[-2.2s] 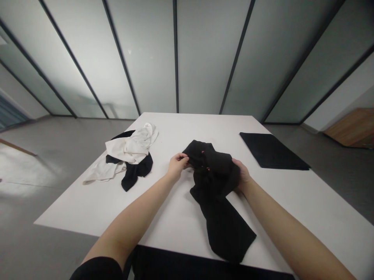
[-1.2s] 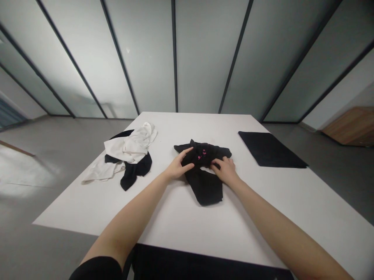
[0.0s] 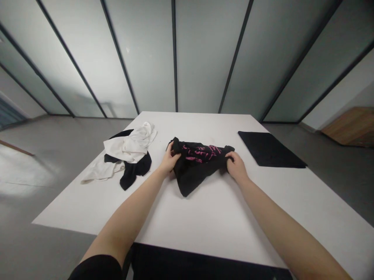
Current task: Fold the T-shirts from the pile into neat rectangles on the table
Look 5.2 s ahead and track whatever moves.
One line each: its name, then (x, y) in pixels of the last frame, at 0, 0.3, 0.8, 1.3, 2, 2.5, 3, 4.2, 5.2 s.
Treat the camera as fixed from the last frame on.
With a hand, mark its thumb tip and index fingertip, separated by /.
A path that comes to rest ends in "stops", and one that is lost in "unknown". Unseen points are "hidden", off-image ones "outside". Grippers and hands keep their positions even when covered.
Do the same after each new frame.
black T-shirt with pink lettering: (199, 159) (197, 160) (198, 159) (196, 156) (205, 179) (205, 184) (201, 191) (202, 188) (198, 178)
left hand: (182, 154)/(176, 141) (163, 142)/(159, 138) (181, 159)/(182, 159) (179, 158)/(179, 153) (201, 181)/(199, 191) (181, 157)/(176, 162) (176, 157)/(172, 152) (168, 150)/(168, 153) (154, 126)/(154, 125)
right hand: (227, 160)/(224, 159) (242, 153)/(242, 148) (206, 173)/(202, 167) (237, 150)/(235, 154) (233, 162)/(224, 163) (219, 161)/(222, 169) (217, 154)/(216, 154) (226, 161)/(223, 157) (240, 136)/(243, 137)

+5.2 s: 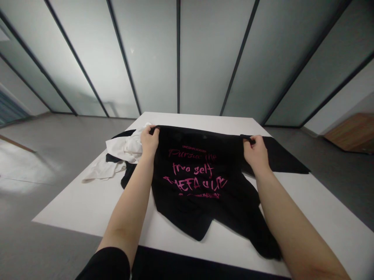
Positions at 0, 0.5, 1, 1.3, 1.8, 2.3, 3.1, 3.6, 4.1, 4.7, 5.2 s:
black T-shirt with pink lettering: (200, 181) (200, 180) (203, 190) (200, 176) (200, 179) (199, 178) (199, 179) (201, 179) (201, 178) (200, 178) (207, 182)
left hand: (157, 128)/(158, 127) (148, 121)/(149, 122) (156, 151)/(151, 152) (158, 126)/(153, 112) (179, 159)/(173, 152) (169, 151)/(168, 145) (133, 135)/(126, 130) (188, 160)/(183, 152) (185, 156)/(183, 152) (163, 153)/(157, 149) (170, 153)/(169, 150)

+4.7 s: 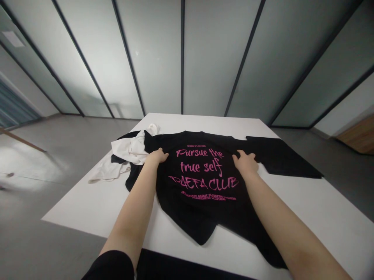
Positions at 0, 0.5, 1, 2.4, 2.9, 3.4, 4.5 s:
black T-shirt with pink lettering: (205, 181) (212, 185) (213, 186) (209, 172) (210, 173) (200, 151) (205, 152)
left hand: (167, 154)/(161, 150) (175, 154)/(173, 152) (174, 159)/(180, 152) (174, 162)/(174, 158) (169, 170)/(172, 162) (163, 149)/(163, 141) (168, 157)/(173, 155)
right hand: (234, 155)/(239, 152) (246, 162)/(251, 158) (213, 170)/(221, 162) (231, 167)/(236, 160) unknown

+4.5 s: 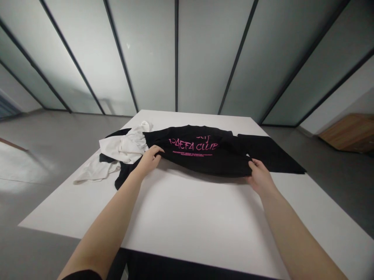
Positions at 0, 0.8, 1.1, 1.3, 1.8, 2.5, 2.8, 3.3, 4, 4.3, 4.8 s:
black T-shirt with pink lettering: (197, 150) (196, 149) (196, 149) (196, 149) (197, 150) (199, 172) (199, 172) (202, 179) (204, 186) (203, 186) (205, 191)
left hand: (159, 156)/(164, 154) (157, 148)/(156, 155) (166, 160)/(163, 154) (165, 159)/(164, 154) (145, 150)/(147, 153) (162, 156)/(158, 154) (162, 160)/(158, 154) (164, 172)/(163, 164) (187, 154)/(181, 150) (186, 159)/(183, 154) (187, 170)/(184, 162)
right hand: (246, 160)/(248, 158) (243, 166)/(242, 160) (239, 172)/(238, 159) (237, 171)/(237, 160) (266, 160)/(262, 162) (239, 170)/(243, 166) (243, 172)/(245, 164) (252, 182)/(247, 175) (216, 158)/(219, 153) (216, 161)/(217, 156) (218, 169)/(218, 162)

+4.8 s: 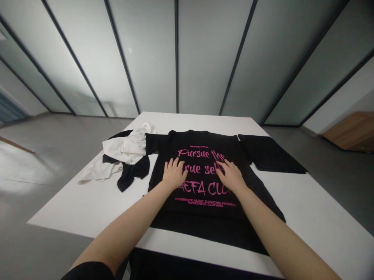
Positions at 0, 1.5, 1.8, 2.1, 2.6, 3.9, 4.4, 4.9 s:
black T-shirt with pink lettering: (205, 191) (201, 164) (201, 169) (203, 177) (205, 196) (206, 202) stops
left hand: (186, 170)/(183, 162) (169, 145)/(164, 142) (173, 151)/(169, 147) (172, 158)/(168, 153) (172, 172)/(166, 166) (159, 146)/(161, 142) (163, 152)/(160, 147) (166, 144)/(164, 141)
right hand: (217, 169)/(217, 162) (232, 151)/(236, 148) (235, 158)/(238, 155) (238, 165)/(239, 161) (248, 186)/(247, 181) (237, 147)/(234, 143) (233, 160)/(236, 152) (232, 155)/(235, 154)

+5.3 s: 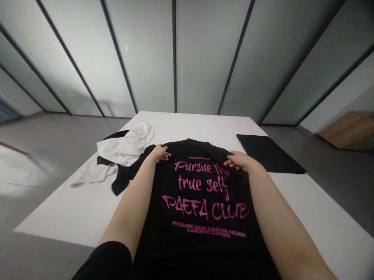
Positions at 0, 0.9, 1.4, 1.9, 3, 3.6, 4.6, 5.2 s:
black T-shirt with pink lettering: (203, 207) (205, 224) (206, 223) (205, 221) (205, 222) (202, 222) (201, 214) (202, 216)
left hand: (167, 147)/(165, 146) (167, 154)/(164, 158) (171, 150)/(172, 152) (166, 148)/(165, 144) (170, 149)/(168, 150) (157, 138)/(159, 138) (172, 151)/(168, 145) (165, 152)/(159, 148)
right hand: (225, 159)/(224, 158) (234, 163)/(234, 161) (231, 150)/(233, 149) (238, 146)/(237, 143) (232, 152)/(231, 150) (231, 152)/(227, 149) (217, 154)/(216, 149) (246, 160)/(251, 159)

